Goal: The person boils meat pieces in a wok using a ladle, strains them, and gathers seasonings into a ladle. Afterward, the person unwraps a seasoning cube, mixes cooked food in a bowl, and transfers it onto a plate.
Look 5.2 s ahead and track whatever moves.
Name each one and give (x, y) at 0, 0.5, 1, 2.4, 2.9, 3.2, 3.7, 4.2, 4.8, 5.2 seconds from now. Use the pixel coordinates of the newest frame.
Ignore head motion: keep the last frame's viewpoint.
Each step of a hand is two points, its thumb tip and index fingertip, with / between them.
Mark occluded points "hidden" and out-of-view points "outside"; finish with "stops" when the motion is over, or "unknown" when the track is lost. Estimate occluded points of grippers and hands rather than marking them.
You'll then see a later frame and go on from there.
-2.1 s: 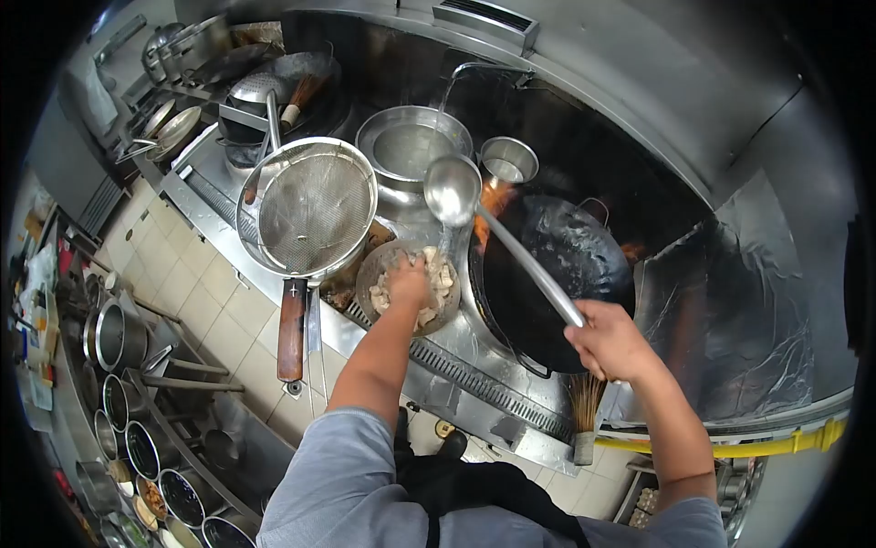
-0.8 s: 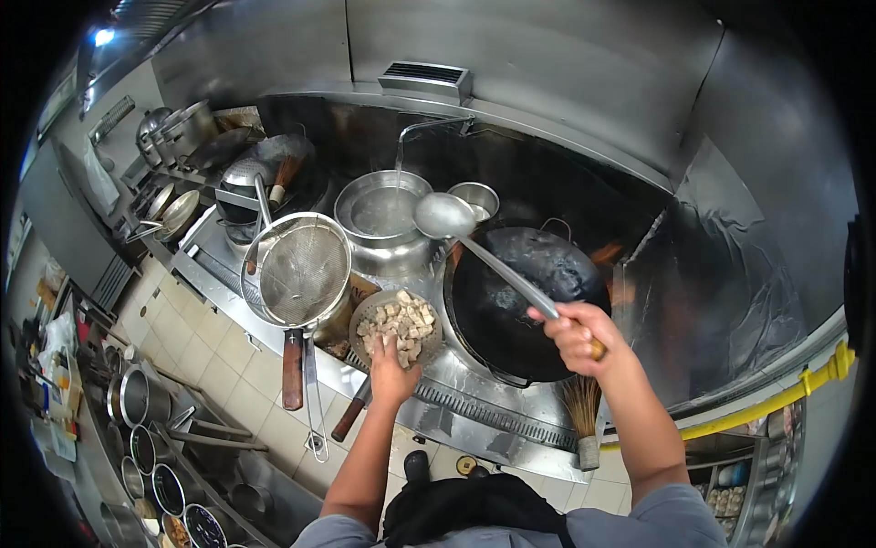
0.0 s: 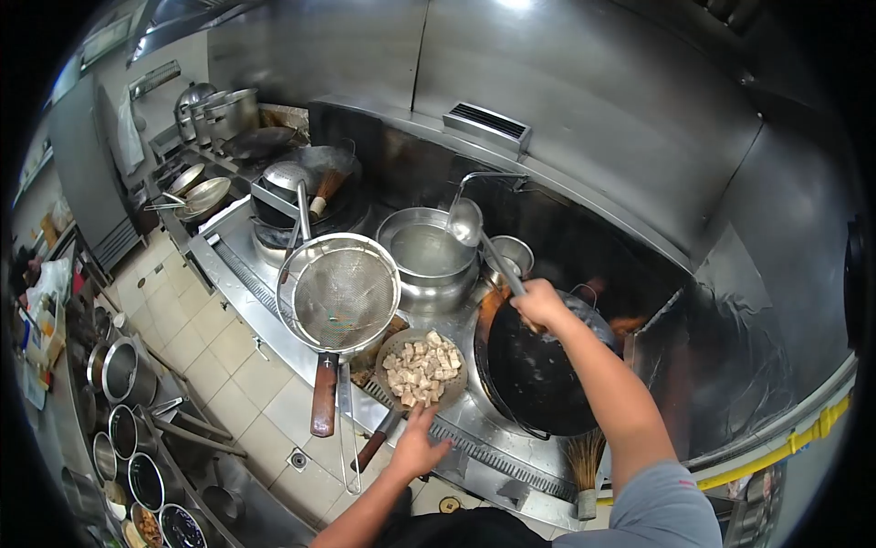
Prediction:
long steel ladle: (491, 252) (450, 273) (508, 265) (445, 268) (466, 273) (482, 269) (498, 250) (581, 301) (623, 371) (623, 374)
left hand: (449, 442)/(432, 406) (433, 466)/(416, 430) (470, 480)/(459, 446) (416, 486)/(408, 460) (421, 482)/(414, 455) (435, 491)/(427, 465) (437, 498)/(428, 472) (469, 504)/(463, 478) (448, 487)/(440, 463) (457, 485)/(450, 460)
right hand: (517, 305)/(520, 309) (467, 276)/(474, 281) (539, 286)/(529, 293) (454, 284)/(457, 287) (490, 281)/(483, 290) (505, 277)/(498, 286) (527, 259)/(514, 268) (627, 331)/(605, 336) (639, 441)/(639, 434) (633, 443)/(632, 436)

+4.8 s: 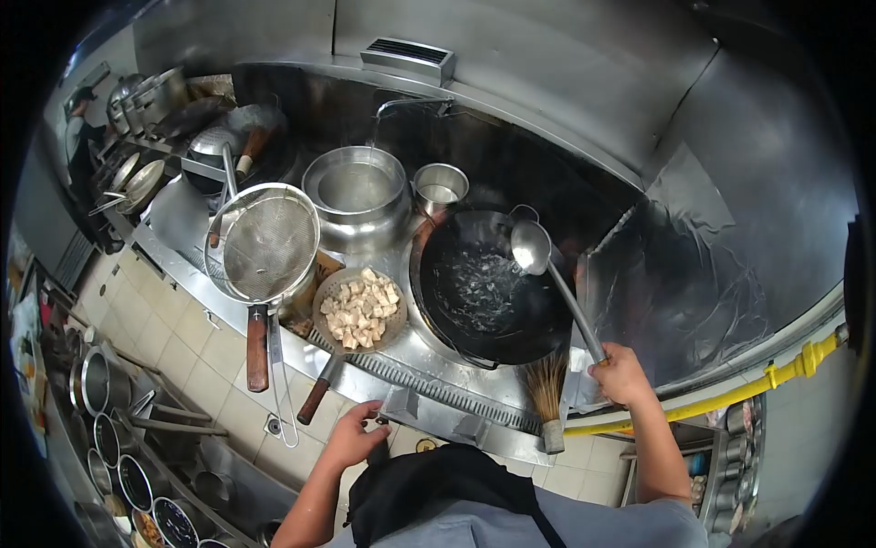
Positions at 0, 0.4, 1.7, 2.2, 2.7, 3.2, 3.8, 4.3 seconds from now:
long steel ladle: (564, 290) (566, 293) (506, 316) (422, 211) (359, 204) (398, 168) (509, 273) (525, 230)
left hand: (390, 430)/(381, 405) (401, 427)/(392, 401) (410, 436)/(403, 410) (380, 435)/(371, 411) (363, 439)/(354, 417) (384, 443)/(377, 415) (386, 440)/(377, 414) (360, 429)/(352, 407)
right hand: (591, 368)/(592, 360) (585, 370)/(584, 362) (540, 375)/(531, 370) (451, 276)/(455, 277) (375, 199)/(386, 199) (429, 179)/(420, 188) (567, 313)/(545, 317) (549, 315)/(552, 311)

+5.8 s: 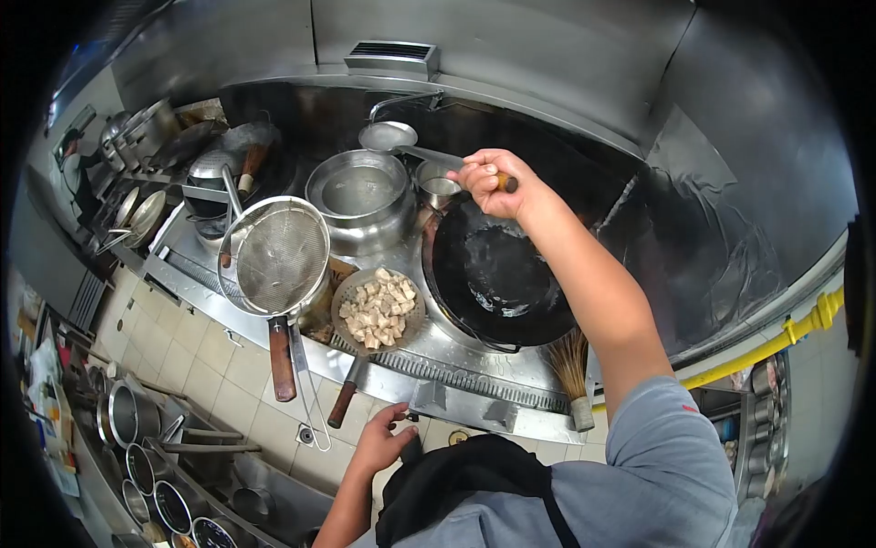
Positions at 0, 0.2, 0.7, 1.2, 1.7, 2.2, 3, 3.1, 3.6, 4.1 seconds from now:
long steel ladle: (431, 155) (472, 173) (569, 274) (401, 182) (370, 193) (458, 168) (446, 173) (402, 177) (362, 204) (400, 172)
left hand: (415, 430)/(405, 406) (423, 436)/(413, 414) (431, 431)/(421, 408) (394, 428)/(383, 407) (377, 435)/(366, 418) (417, 426)/(408, 403) (405, 425)/(397, 403) (398, 427)/(390, 406) (375, 437)/(367, 420) (400, 433)/(390, 410)
right hand: (468, 161)/(454, 172) (528, 193)/(505, 202) (602, 328)/(601, 327) (430, 213)/(437, 217) (394, 189)/(402, 192) (514, 191)/(493, 201) (486, 227)/(493, 231) (434, 211)/(440, 216) (381, 196)/(393, 197) (430, 174)/(422, 184)

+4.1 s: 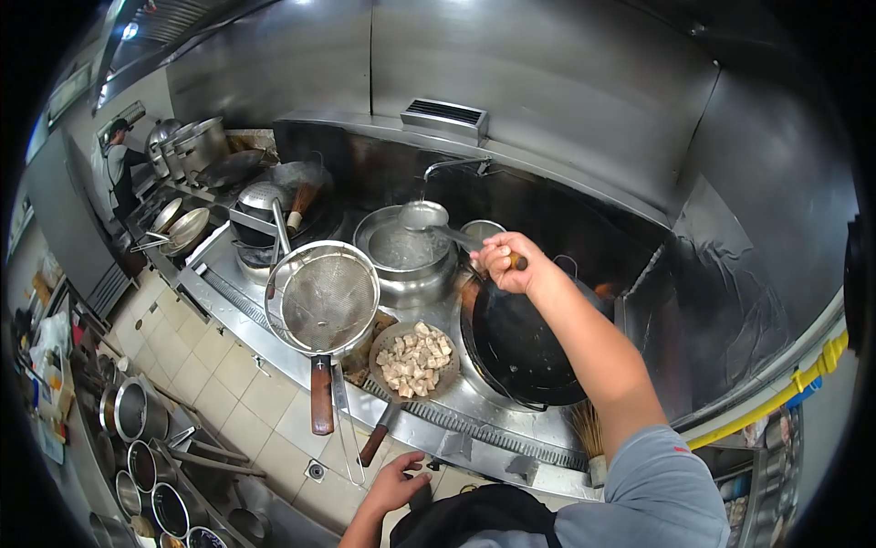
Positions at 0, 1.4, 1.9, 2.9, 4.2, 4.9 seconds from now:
long steel ladle: (458, 237) (438, 246) (425, 263) (589, 345) (451, 227) (468, 239)
left hand: (429, 477)/(421, 455) (426, 479)/(419, 461) (412, 481)/(404, 462) (457, 454)/(450, 436) (390, 441)/(377, 424) (417, 433)/(415, 439)
right hand: (486, 242)/(477, 250) (453, 269)/(459, 272) (450, 265)/(449, 271) (626, 402)/(621, 401) (477, 230)/(465, 240) (488, 243)/(481, 252)

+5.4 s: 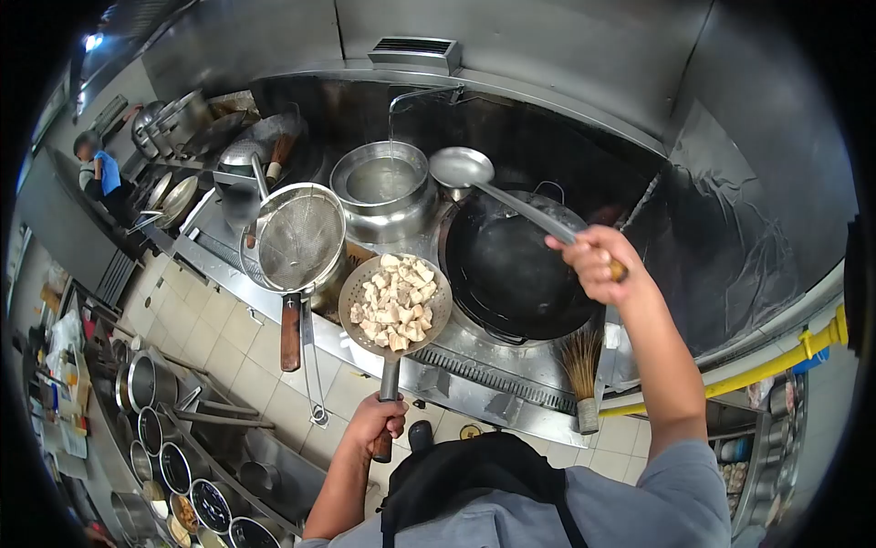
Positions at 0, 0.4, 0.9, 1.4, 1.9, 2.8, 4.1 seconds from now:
long steel ladle: (517, 205) (580, 281) (584, 279) (578, 290) (561, 296) (525, 303) (415, 200)
perforated steel skimmer with wooden handle: (394, 334) (401, 327) (424, 290) (461, 234) (387, 282) (387, 325) (387, 322)
pile of pale meat pieces: (394, 301) (407, 292) (438, 260) (513, 265) (527, 274) (515, 257) (515, 257)
left hand: (405, 406)/(401, 399) (414, 405)/(408, 396) (429, 370)/(418, 362) (453, 307)/(435, 296) (394, 351)/(384, 347) (384, 368)/(385, 375) (376, 372)/(380, 376)
right hand: (581, 235)/(558, 242) (615, 344)/(608, 339) (606, 367)/(602, 348) (587, 366)/(594, 345) (583, 382)/(587, 357) (553, 374)/(555, 375) (444, 262)/(448, 258)

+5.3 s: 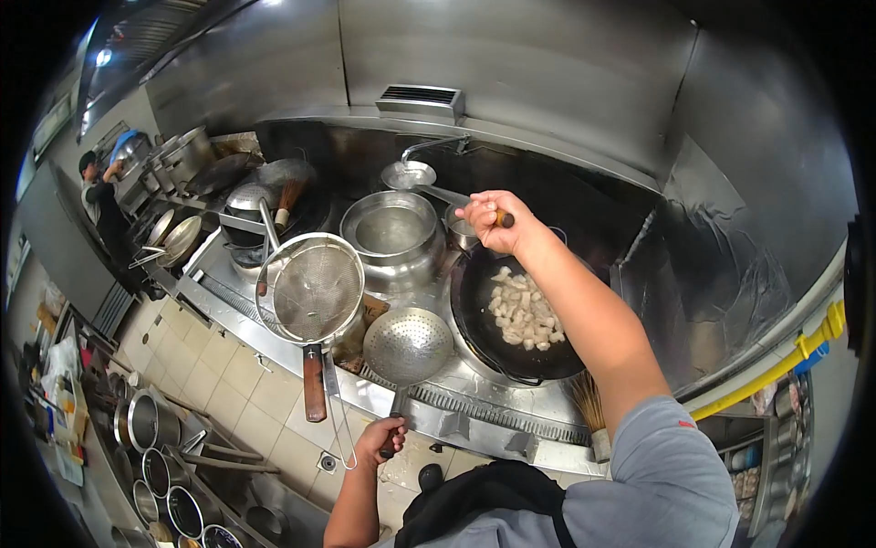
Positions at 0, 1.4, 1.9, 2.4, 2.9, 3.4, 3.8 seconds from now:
long steel ladle: (445, 195) (575, 346) (582, 351) (610, 331) (587, 348) (351, 513) (235, 542)
left hand: (401, 419)/(400, 424) (437, 429)/(426, 430) (348, 420)/(341, 421) (362, 466)/(323, 461) outside outside outside
right hand: (474, 197)/(461, 210) (594, 390)/(592, 392) (612, 402)/(603, 398) (624, 420)/(628, 400) (582, 405)/(587, 408) outside outside

